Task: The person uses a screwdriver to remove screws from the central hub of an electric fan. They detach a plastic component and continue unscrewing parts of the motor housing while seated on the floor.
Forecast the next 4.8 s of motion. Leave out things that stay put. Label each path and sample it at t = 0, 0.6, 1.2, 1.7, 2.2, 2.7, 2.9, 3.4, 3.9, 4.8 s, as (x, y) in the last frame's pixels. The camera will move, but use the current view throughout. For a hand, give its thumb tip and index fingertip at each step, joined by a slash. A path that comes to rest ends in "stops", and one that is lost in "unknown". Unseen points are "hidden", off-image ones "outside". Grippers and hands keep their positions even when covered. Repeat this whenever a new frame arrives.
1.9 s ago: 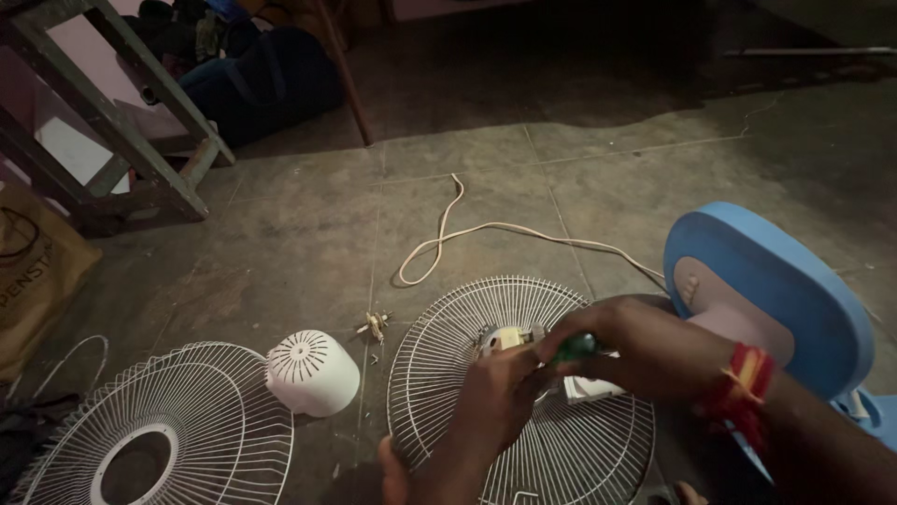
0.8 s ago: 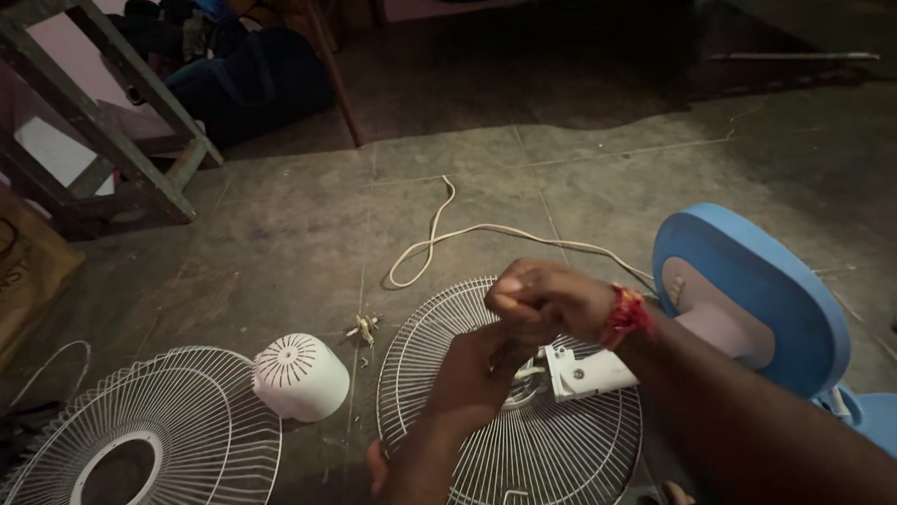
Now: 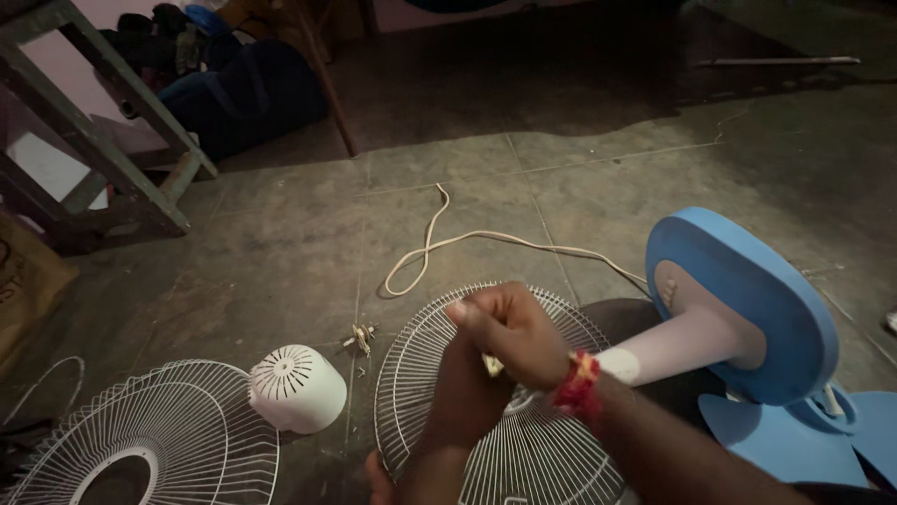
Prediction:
green-handled screwdriver: hidden hidden hidden hidden (508, 312) (522, 323) (527, 317) (536, 322) (527, 326) (550, 367)
fan motor with cream plastic gearbox: (493, 362) (493, 362) (493, 362) (493, 362) hidden hidden hidden hidden hidden (485, 341)
left hand: (519, 362)/(504, 326) (516, 350)/(508, 329) (504, 352)/(505, 338) (521, 361)/(507, 334) (510, 335)/(500, 334) (518, 347)/(513, 342) (523, 354)/(509, 340) (524, 349)/(515, 341) (519, 344)/(512, 333) (494, 375)/(475, 336)
right hand: (461, 309)/(490, 348) (474, 273)/(494, 306) (462, 299)/(501, 325) (477, 279)/(499, 319) (488, 312)/(511, 292) (510, 342)/(496, 292) (515, 335)/(507, 285) (504, 335)/(496, 296) (504, 343)/(497, 295) (522, 372)/(522, 369)

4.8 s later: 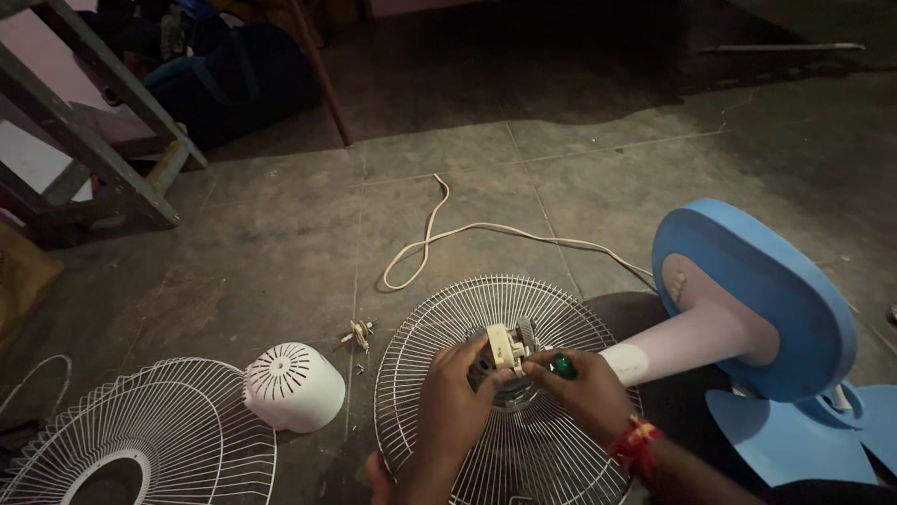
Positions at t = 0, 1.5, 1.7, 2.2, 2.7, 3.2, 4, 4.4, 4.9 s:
green-handled screwdriver: (562, 369) (557, 369) (571, 403) (557, 369) (552, 379) (548, 382) (558, 373) (580, 401) (577, 403)
left hand: (505, 378)/(485, 337) (510, 375)/(501, 367) (509, 369)/(501, 367) (508, 371)/(494, 367) (507, 375)/(496, 372) (506, 380)/(497, 374) (507, 377)/(490, 367) (512, 376)/(484, 354) (483, 354)/(471, 349)
right hand: (533, 374)/(532, 371) (530, 369)/(524, 380) (532, 371)/(545, 389) (529, 370)/(530, 377) (523, 381)/(523, 363) (520, 381)/(517, 361) (530, 375)/(532, 364) (563, 346)/(548, 359) (542, 368)/(554, 378)

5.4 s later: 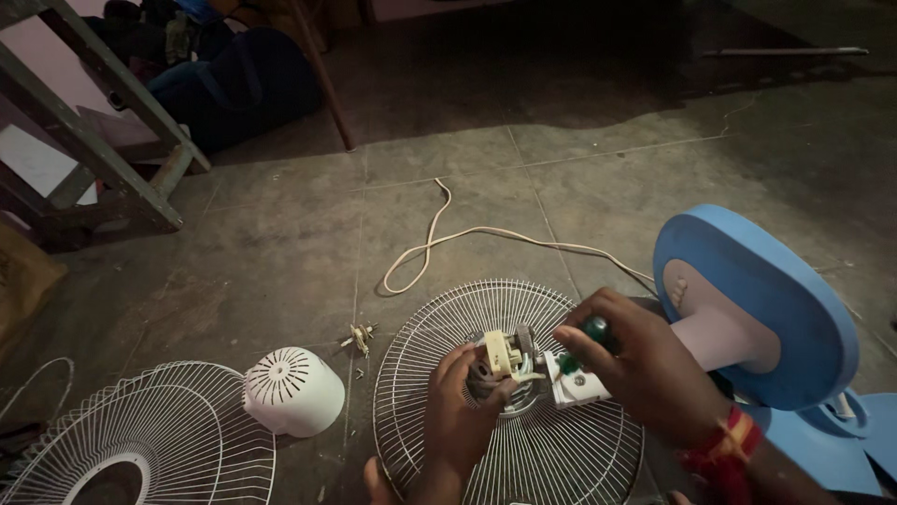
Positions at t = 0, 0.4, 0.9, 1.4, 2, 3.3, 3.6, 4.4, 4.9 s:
green-handled screwdriver: (573, 358) (557, 347) (550, 352) (534, 348) (530, 356) (530, 356) (536, 351) (527, 367) (528, 373)
left hand: (511, 385)/(477, 346) (511, 386)/(476, 349) (513, 387)/(477, 347) (522, 363)/(528, 331) (523, 371)/(530, 343) (509, 372)/(520, 340) (517, 375)/(533, 346) (513, 376)/(516, 366) (516, 380)/(514, 358)
right hand: (559, 336)/(564, 333) (554, 336)/(565, 331) (542, 352)/(550, 332) (542, 369)/(516, 316) (538, 373)/(517, 335) (532, 380)/(524, 334) (543, 374)/(529, 328) (519, 397)/(505, 338) (509, 395)/(492, 339)

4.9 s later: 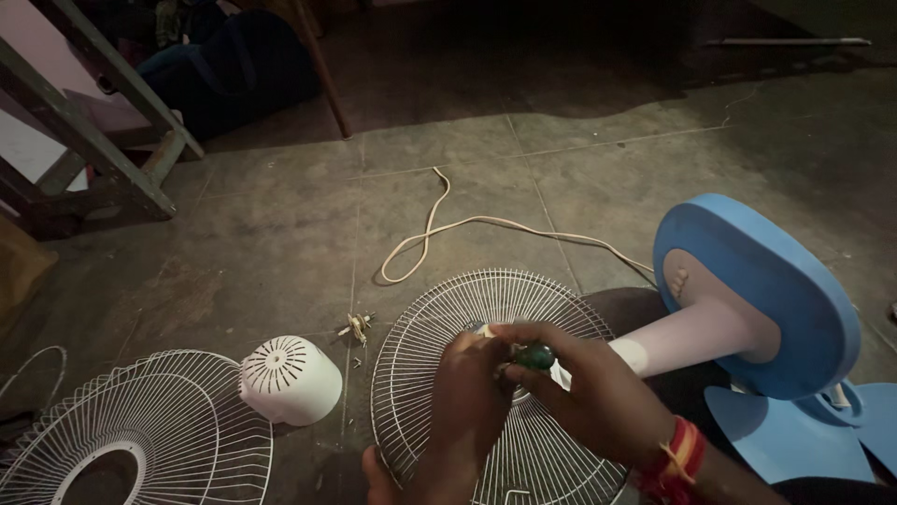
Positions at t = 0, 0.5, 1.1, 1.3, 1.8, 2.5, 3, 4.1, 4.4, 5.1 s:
green-handled screwdriver: (528, 359) (575, 339) (551, 361) (560, 384) (560, 389) (555, 393) (536, 374) (555, 371) (562, 355) (548, 374)
fan motor with cream plastic gearbox: (486, 337) (509, 337) (511, 336) (512, 333) (513, 335) (510, 334) (516, 335) (512, 342) (507, 345) (504, 356)
left hand: (517, 367)/(514, 345) (508, 369)/(488, 313) (514, 363)/(487, 317) (512, 361)/(488, 315) (512, 358)/(495, 312) (506, 359)/(495, 309) (504, 367)/(503, 309) (503, 362)/(481, 315) (474, 379)/(470, 346) (461, 358)/(462, 355)
right hand: (510, 380)/(493, 325) (542, 345)/(548, 351) (526, 366)/(522, 369) (526, 360)/(536, 375) (525, 365)/(530, 377) (523, 372)/(539, 389) (512, 385)/(519, 392) (537, 389)/(537, 377) (542, 380)/(538, 366) (537, 394)/(537, 379)

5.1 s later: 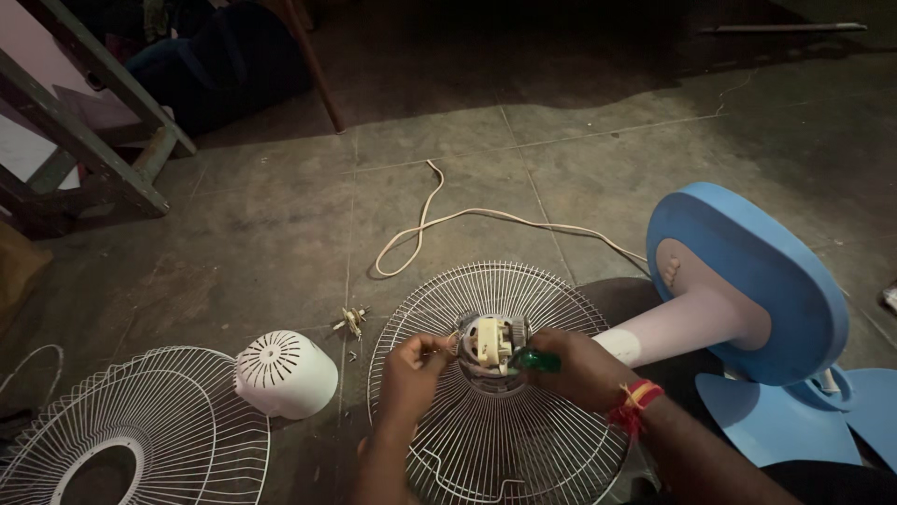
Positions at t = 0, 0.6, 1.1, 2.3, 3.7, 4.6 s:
green-handled screwdriver: (538, 362) (541, 360) (541, 359) (536, 355) (551, 317) (543, 327)
small grey capacitor with wires: (460, 337) (440, 315) (445, 328) (425, 317) hidden hidden
left hand: (451, 348)/(453, 345) (445, 363)/(447, 354) (451, 364)/(454, 359) (437, 336)/(435, 333) (498, 353)/(478, 312) (492, 355)/(479, 314)
right hand: (527, 381)/(527, 367) (526, 381)/(532, 367) (524, 383)/(525, 367) (516, 374)/(522, 363) (544, 308)/(538, 312) (540, 334)/(536, 308)

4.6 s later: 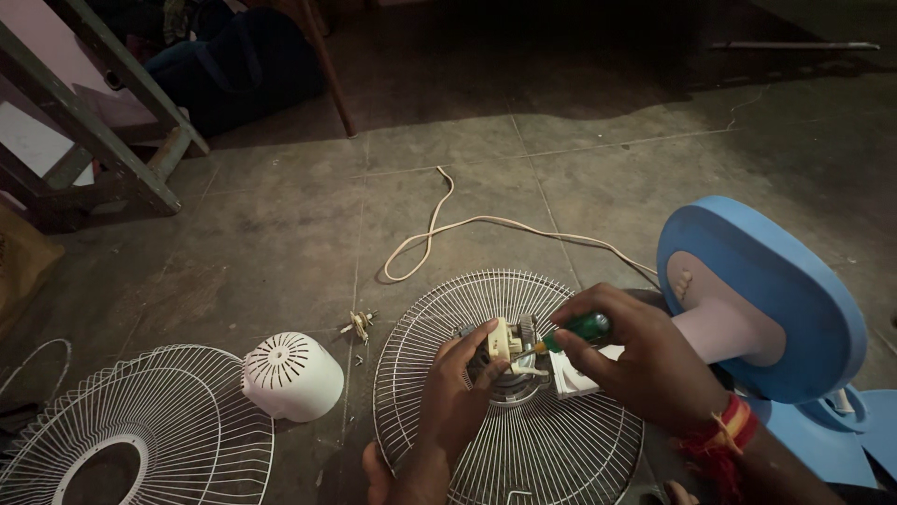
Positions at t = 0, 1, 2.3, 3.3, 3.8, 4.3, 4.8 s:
green-handled screwdriver: (562, 338) (543, 354) (531, 345) (540, 341) (516, 338) (617, 368) (556, 372)
left hand: (506, 364)/(493, 322) (527, 361)/(528, 353) (533, 353)/(524, 344) (528, 357)/(525, 340) (531, 354)/(520, 337) (516, 363)/(505, 311) (510, 354)/(500, 311)
right hand: (559, 346)/(555, 319) (538, 383)/(515, 300) (532, 374)/(523, 333) (534, 367)/(527, 299) (528, 363)/(511, 313) (595, 293)/(591, 320) (529, 363)/(534, 378)

